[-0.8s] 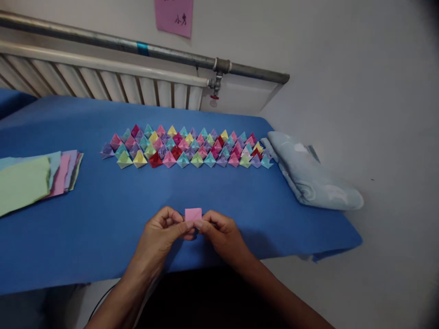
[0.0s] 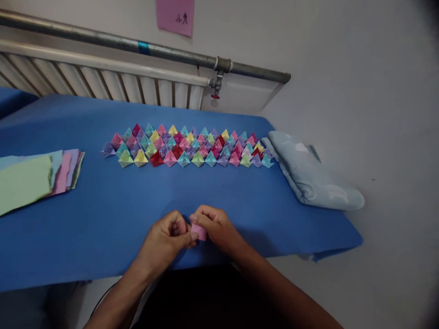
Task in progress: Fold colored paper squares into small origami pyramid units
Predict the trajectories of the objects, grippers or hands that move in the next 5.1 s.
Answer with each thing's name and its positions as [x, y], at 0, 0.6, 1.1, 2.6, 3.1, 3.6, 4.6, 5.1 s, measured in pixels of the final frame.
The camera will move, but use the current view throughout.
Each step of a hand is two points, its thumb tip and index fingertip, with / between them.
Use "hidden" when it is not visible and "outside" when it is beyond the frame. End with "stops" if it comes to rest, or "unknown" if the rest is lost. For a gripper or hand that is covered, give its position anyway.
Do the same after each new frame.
small pink folded origami paper: [198, 231] [192, 220] [191, 222] [197, 219] stops
left hand: [198, 232]/[181, 234] [195, 225]/[182, 217] [191, 215]/[188, 222] [192, 226]/[198, 221] [194, 223]/[199, 219] [193, 219]/[196, 218] [195, 211]/[190, 219] [196, 221]/[197, 219]
right hand: [191, 214]/[195, 226] [194, 215]/[198, 224] [194, 222]/[200, 232] [203, 227]/[195, 221] [203, 225]/[198, 222] [205, 218]/[202, 221] [202, 212]/[204, 219] [203, 219]/[198, 220]

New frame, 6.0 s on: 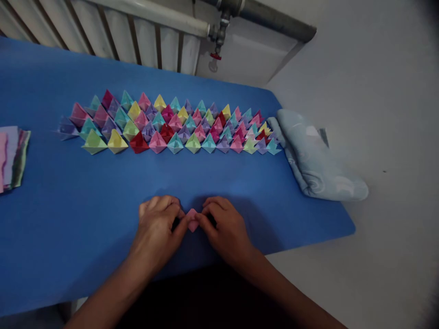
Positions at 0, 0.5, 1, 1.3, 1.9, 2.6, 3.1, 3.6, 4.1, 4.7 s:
left hand: [194, 211]/[185, 221] [188, 212]/[180, 218] [181, 211]/[174, 213] [182, 213]/[174, 213] [183, 215]/[174, 214] [181, 216]/[173, 217] [182, 216]/[173, 215] [187, 217]/[197, 220] [197, 223]/[186, 216] [187, 220]/[191, 218]
right hand: [199, 211]/[201, 218] [197, 213]/[204, 218] [196, 212]/[204, 214] [193, 214]/[203, 212] [190, 216]/[196, 215] [195, 215]/[199, 215] [203, 213]/[205, 213] [210, 213]/[215, 208] [199, 227]/[199, 215] [198, 216]/[192, 215]

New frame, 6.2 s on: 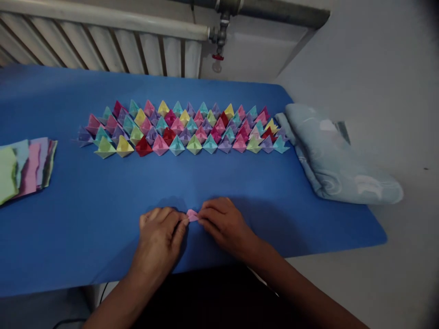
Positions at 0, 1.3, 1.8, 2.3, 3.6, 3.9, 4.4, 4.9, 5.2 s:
left hand: [187, 218]/[188, 222] [187, 214]/[182, 222] [186, 213]/[182, 222] [186, 214]/[190, 212] [186, 211]/[186, 210] [186, 212]/[187, 209] [175, 233]/[190, 215] [174, 231]/[190, 215] [172, 233]/[189, 218]
right hand: [200, 218]/[198, 220] [196, 210]/[200, 216] [195, 209]/[200, 215] [196, 214]/[197, 213] [195, 210]/[198, 213] [191, 212]/[197, 213] [198, 211]/[200, 212] [194, 211]/[192, 213] [187, 214]/[183, 215]

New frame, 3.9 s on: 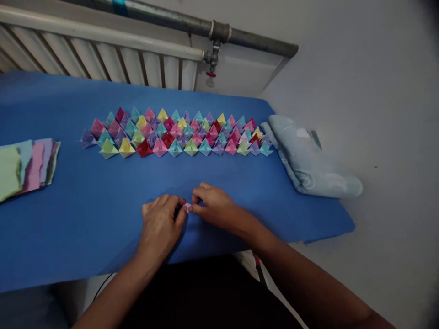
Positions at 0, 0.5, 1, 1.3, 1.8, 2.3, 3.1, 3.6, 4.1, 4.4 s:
left hand: [185, 207]/[185, 205] [175, 225]/[188, 209] [173, 224]/[188, 209] [173, 225]/[187, 212] [165, 231]/[183, 217] [164, 233]/[182, 216] [166, 231]/[182, 216] stops
right hand: [189, 207]/[195, 208] [196, 207]/[197, 206] [192, 206]/[191, 207] [186, 208]/[183, 208] [186, 212]/[183, 208] [186, 210]/[182, 211] [188, 211]/[184, 208] [190, 210]/[184, 209] [193, 208]/[190, 206] [195, 209]/[192, 207]

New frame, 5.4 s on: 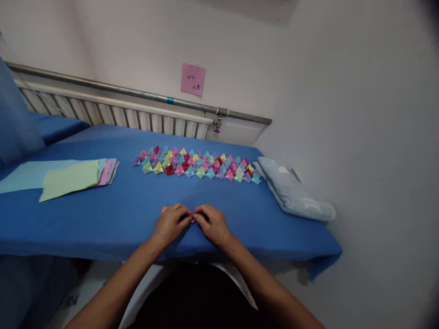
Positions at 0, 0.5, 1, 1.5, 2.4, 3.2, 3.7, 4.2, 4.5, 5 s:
left hand: [191, 215]/[191, 217] [191, 216]/[191, 218] [190, 216]/[190, 219] [191, 215]/[190, 219] [186, 210]/[186, 216] [192, 215]/[189, 215] [187, 215]/[187, 207] unknown
right hand: [195, 215]/[193, 217] [195, 217]/[193, 219] [195, 217]/[191, 218] [195, 216]/[192, 218] [203, 212]/[201, 216] [202, 215]/[201, 219] [204, 219]/[202, 219] unknown

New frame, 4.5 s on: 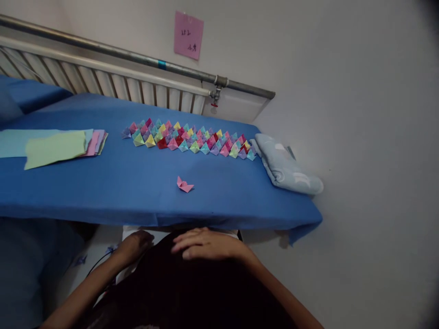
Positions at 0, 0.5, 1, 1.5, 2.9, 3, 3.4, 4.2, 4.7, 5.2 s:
small pink folded origami paper: [185, 186] [185, 186] [185, 186] [183, 185] [186, 163] stops
left hand: [149, 241]/[154, 240] [154, 246]/[158, 250] [176, 186]/[173, 187] [178, 183]/[179, 181] [185, 154]/[189, 154] [185, 154]/[189, 153] [184, 154]/[186, 157] [183, 157]/[183, 159] [184, 155]/[182, 158] [180, 146]/[185, 148]
right hand: [189, 252]/[180, 253] [224, 237]/[221, 246] [194, 189]/[189, 184] [186, 192]/[179, 192] [191, 156]/[187, 157] [190, 157]/[187, 158] [189, 158]/[187, 160] [188, 157]/[188, 157] [190, 155]/[188, 154] [189, 165]/[185, 164]

